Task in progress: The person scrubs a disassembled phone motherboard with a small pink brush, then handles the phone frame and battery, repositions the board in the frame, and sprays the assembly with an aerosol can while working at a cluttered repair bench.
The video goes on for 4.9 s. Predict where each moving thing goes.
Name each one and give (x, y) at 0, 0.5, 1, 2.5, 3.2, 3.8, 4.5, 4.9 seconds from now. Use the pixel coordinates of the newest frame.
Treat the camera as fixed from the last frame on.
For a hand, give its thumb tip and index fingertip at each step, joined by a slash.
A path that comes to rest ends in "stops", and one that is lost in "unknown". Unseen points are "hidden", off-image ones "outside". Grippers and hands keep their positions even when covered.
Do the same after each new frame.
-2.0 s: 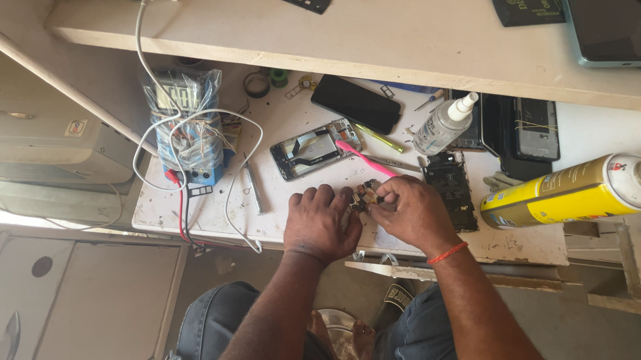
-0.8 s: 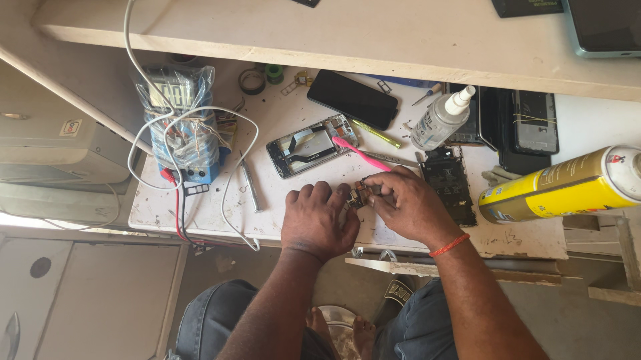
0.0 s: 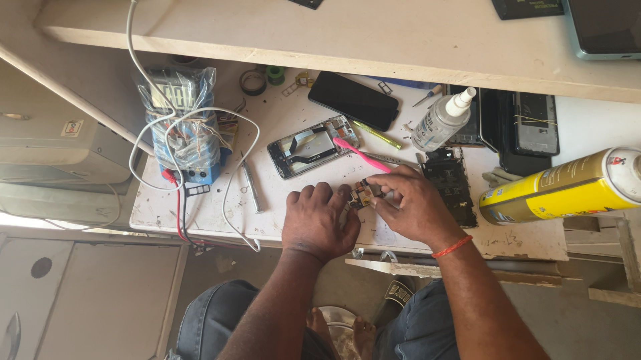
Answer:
left hand: (351, 216)/(345, 188) (351, 215)/(345, 189) (349, 215)/(349, 187) (347, 217)/(356, 196) stops

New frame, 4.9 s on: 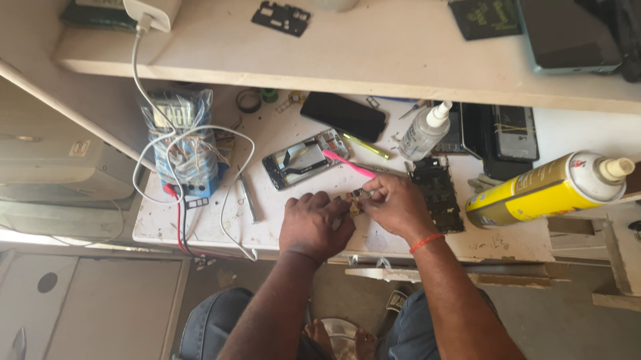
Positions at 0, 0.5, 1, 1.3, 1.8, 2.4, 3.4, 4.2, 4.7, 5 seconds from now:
left hand: (348, 218)/(347, 206) (347, 218)/(337, 192) (346, 218)/(341, 201) (345, 217)/(340, 202) (345, 218)/(345, 197) (343, 220)/(345, 208) (344, 220)/(341, 213) (345, 220)/(337, 199) (344, 222)/(344, 204) (346, 223)/(336, 200)
right hand: (361, 203)/(367, 190) (366, 200)/(362, 191) (360, 205)/(356, 197) (359, 204)/(355, 196) (363, 206)/(354, 194) (361, 205)/(356, 197) (361, 203)/(364, 198) (362, 208)/(351, 192) stops

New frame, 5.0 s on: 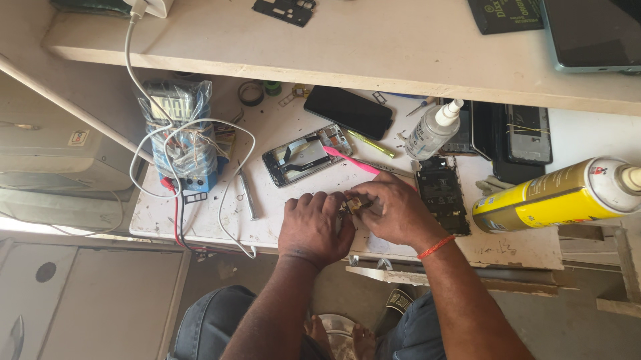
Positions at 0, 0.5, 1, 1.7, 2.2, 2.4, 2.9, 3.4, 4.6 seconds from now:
small phone motherboard: (354, 204) (352, 198) (353, 197) (354, 191) (343, 172) (345, 162) (355, 149) (356, 150) (342, 163)
open phone frame with ribbon cables: (306, 155) (306, 155) (306, 155) (306, 155) (306, 155) (306, 155) (306, 155) (317, 147) (331, 214)
left hand: (347, 221)/(338, 197) (343, 222)/(336, 189) (340, 222)/(336, 192) (345, 219)/(334, 183) (342, 216)/(330, 186) (344, 217)/(333, 188) (303, 174)/(292, 131) (301, 162)/(300, 147) (303, 227)/(309, 194)
right hand: (362, 211)/(352, 189) (371, 201)/(374, 193) (377, 197)/(369, 180) (356, 197)/(362, 185) (356, 170)/(353, 161) (356, 164)/(355, 159) (362, 158)/(365, 151) (363, 157)/(366, 150) (350, 166)/(350, 155)

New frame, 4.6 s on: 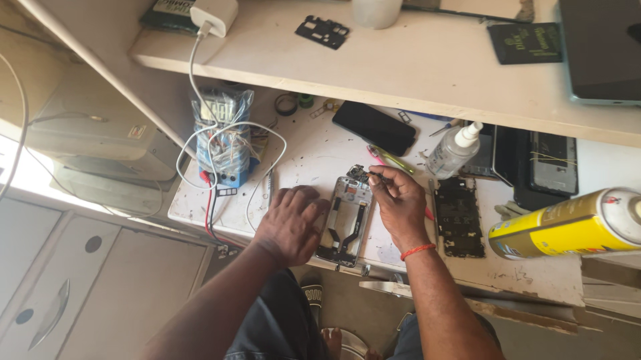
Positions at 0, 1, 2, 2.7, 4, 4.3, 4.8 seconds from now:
small phone motherboard: (363, 176) (356, 185) (352, 188) stops
open phone frame with ribbon cables: (346, 221) (359, 225) stops
left hand: (318, 232)/(327, 201) (344, 242)/(345, 198) (342, 243)/(343, 198) stops
right hand: (371, 179)/(372, 169) (383, 184)/(382, 175) (379, 186)/(380, 179) (377, 194)/(378, 180) (369, 207)/(366, 199) (375, 211)/(367, 200) (377, 209)/(359, 193)

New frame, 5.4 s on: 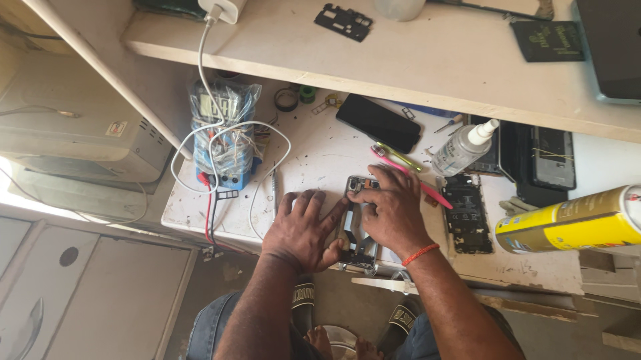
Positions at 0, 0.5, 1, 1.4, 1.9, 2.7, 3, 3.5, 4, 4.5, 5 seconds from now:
open phone frame with ribbon cables: (361, 223) (361, 223) (361, 222) (359, 221) (357, 220) (354, 220) (351, 217) stops
black phone battery: (466, 208) (466, 208) (466, 208) (466, 208) (466, 208) (466, 208) (458, 209) (458, 200) (460, 198) (473, 198) (403, 245)
left hand: (340, 243)/(343, 197) (340, 242)/(342, 197) (338, 244)/(341, 199) (344, 248)/(340, 198) (346, 252)/(336, 198) (345, 273)/(340, 195) (346, 273)/(333, 195) (348, 274)/(335, 196) (350, 272)/(336, 195) (351, 271)/(334, 194) (350, 272)/(329, 207)
right hand: (370, 207)/(353, 199) (401, 203)/(385, 198) (383, 210)/(374, 204) (385, 208)/(369, 186) (389, 196)/(377, 180) (448, 198)/(444, 188) (466, 197)/(464, 183) (442, 213)/(464, 181) (444, 214)/(483, 164) (465, 204)/(486, 157) (394, 236)/(373, 221)

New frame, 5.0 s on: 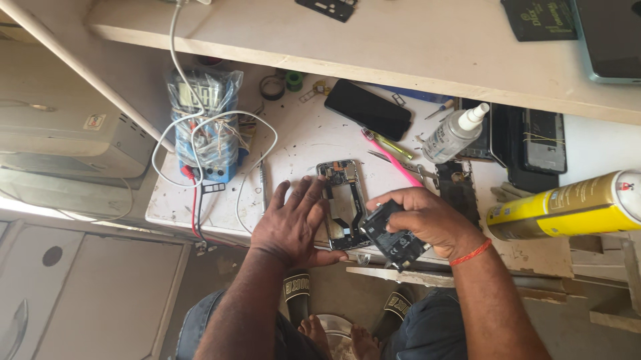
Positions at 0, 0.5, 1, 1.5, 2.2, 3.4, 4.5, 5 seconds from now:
black phone battery: (395, 235) (392, 239) (385, 236) (400, 241) (380, 244) (400, 246) (378, 189) (382, 186)
left hand: (343, 262)/(321, 198) (345, 261)/(327, 192) (346, 260)/(338, 191) (345, 260)/(330, 196) (341, 259)/(326, 196) (344, 256)/(339, 191) (345, 246)/(348, 195) (343, 239)/(346, 199)
right hand: (387, 225)/(366, 210) (387, 224)/(366, 219) (382, 219)/(359, 200) (392, 214)/(374, 218) (373, 222)/(350, 206) (393, 229)/(377, 233) (394, 172)/(381, 158) (406, 168)/(384, 166)

